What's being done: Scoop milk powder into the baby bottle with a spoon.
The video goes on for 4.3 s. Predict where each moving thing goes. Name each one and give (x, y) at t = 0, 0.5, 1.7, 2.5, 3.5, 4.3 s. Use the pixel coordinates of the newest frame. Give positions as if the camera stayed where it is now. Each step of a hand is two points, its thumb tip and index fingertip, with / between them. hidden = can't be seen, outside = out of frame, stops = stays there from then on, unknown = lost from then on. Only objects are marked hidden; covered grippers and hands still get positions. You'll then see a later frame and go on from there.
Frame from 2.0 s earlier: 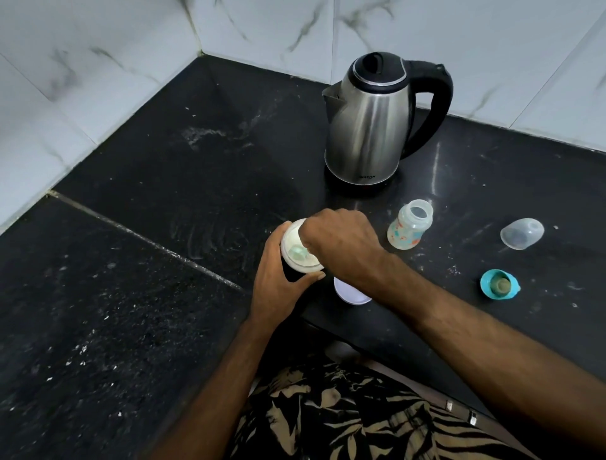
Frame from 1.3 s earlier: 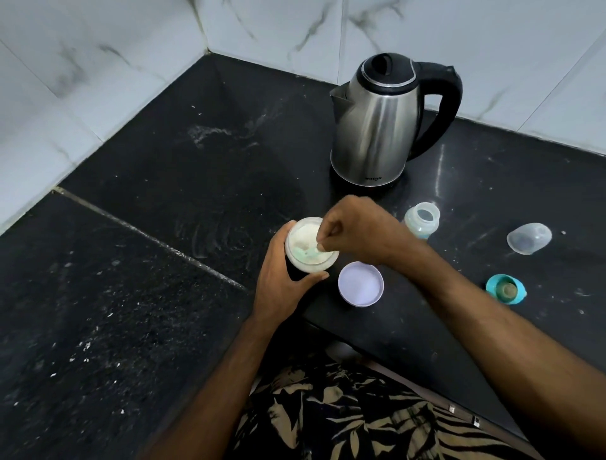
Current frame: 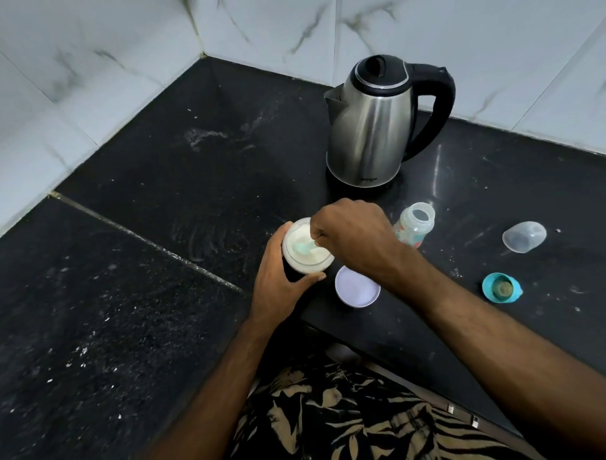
mint green measuring scoop: (307, 247) (300, 259) (311, 235) (348, 209) (443, 205) (445, 212)
left hand: (324, 273)/(290, 225) (322, 272)/(296, 225) (324, 270)/(289, 222) (334, 243)/(288, 191) (427, 246)/(394, 202) (425, 241)/(410, 208)
right hand: (321, 231)/(324, 234) (313, 249)/(311, 246) (327, 231)/(329, 229) (370, 208)/(372, 208) (465, 206)/(466, 207) (466, 212)/(468, 213)

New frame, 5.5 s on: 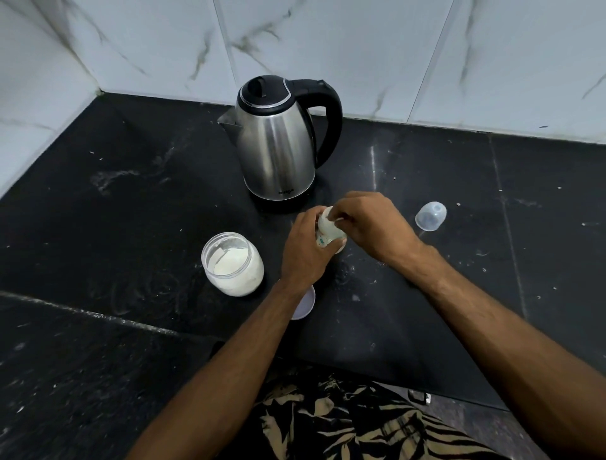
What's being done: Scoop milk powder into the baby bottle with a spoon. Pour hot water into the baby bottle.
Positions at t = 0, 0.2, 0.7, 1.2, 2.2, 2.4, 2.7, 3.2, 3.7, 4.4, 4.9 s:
mint green measuring scoop: (330, 216) (333, 218) (341, 209) (349, 200) (225, 256) (226, 257) (238, 265) stops
steel electric kettle with black handle: (275, 144) (275, 144) (275, 144) (275, 144) (275, 144) (275, 144) (275, 144) (275, 144) (276, 145) (284, 150) (307, 131)
left hand: (345, 240)/(327, 210) (345, 240)/(328, 210) (345, 240)/(329, 211) (347, 246)/(319, 209) (300, 281)/(290, 267) (304, 280)/(291, 266) (315, 268)/(296, 250) (334, 250)/(305, 217) (350, 243)/(317, 205) (351, 245)/(323, 210) (349, 242)/(332, 212)
right hand: (340, 219)/(332, 215) (339, 220)/(332, 216) (348, 201)/(341, 194) (366, 189)/(366, 181) (229, 251)/(222, 251) (229, 249)/(223, 248) (244, 226)/(245, 228) (331, 161)/(332, 158) (318, 108)/(329, 96) (316, 93)/(336, 133) (362, 64)/(374, 116)

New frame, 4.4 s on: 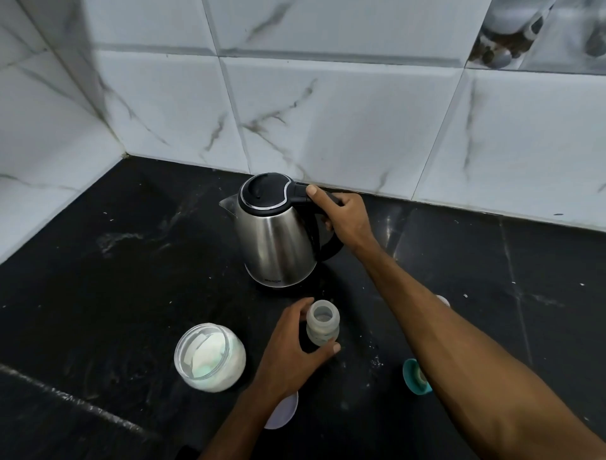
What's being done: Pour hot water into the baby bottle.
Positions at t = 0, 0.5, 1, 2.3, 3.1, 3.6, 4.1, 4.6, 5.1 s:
clear baby bottle with colorful print: (323, 323) (322, 323) (311, 328) (296, 325) stops
steel electric kettle with black handle: (276, 235) (298, 223) (356, 267) (365, 297) stops
left hand: (340, 345)/(313, 299) (338, 340)/(322, 303) (328, 343)/(312, 312) (306, 338)/(289, 307) stops
right hand: (308, 188)/(330, 221) (352, 169)/(367, 211) (419, 196)/(435, 238) (391, 228)/(440, 255) (372, 242)/(427, 252) (364, 239)/(416, 247) (357, 242)/(421, 245) (349, 247)/(416, 246) (344, 250)/(409, 251)

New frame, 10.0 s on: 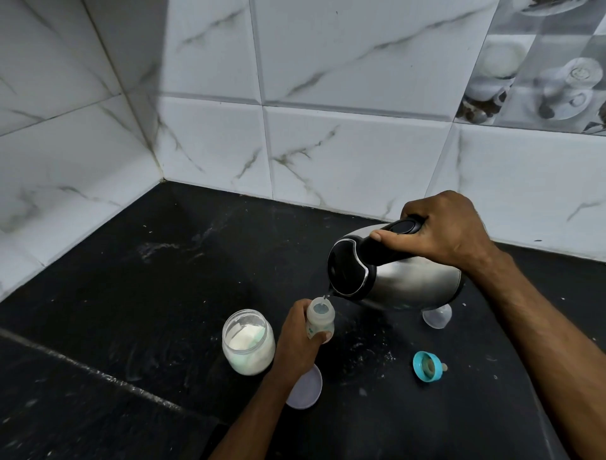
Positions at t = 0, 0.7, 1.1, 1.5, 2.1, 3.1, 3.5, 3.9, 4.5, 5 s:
steel electric kettle with black handle: (394, 269) (395, 268) (394, 267) (394, 267) (396, 267) (390, 273) (379, 260) (336, 244) (299, 247) (298, 249)
right hand: (377, 233)/(418, 237) (378, 232)/(417, 236) (377, 231)/(417, 236) (377, 229)/(416, 236) (379, 229)/(415, 235) (378, 231)/(421, 239) (404, 192)/(440, 222) (380, 189)/(400, 230) (335, 196)/(350, 230) (335, 198)/(348, 232)

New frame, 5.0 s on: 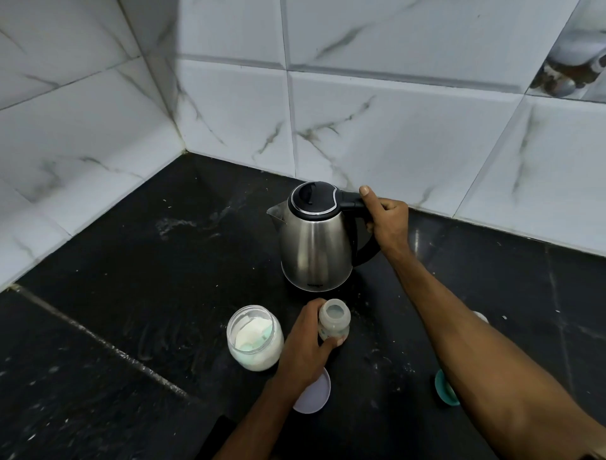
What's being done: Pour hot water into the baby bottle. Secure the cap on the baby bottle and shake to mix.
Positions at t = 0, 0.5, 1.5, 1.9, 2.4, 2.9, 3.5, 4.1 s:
teal bottle cap with nipple: (446, 389) (446, 389) (454, 392) (445, 378) (348, 306) (338, 312) stops
right hand: (362, 187)/(374, 227) (368, 193)/(367, 216) (450, 413)/(441, 351) (429, 391)/(438, 350) (349, 323)/(336, 289) (337, 329)/(326, 295) (326, 336)/(332, 290) (333, 325)/(338, 300)

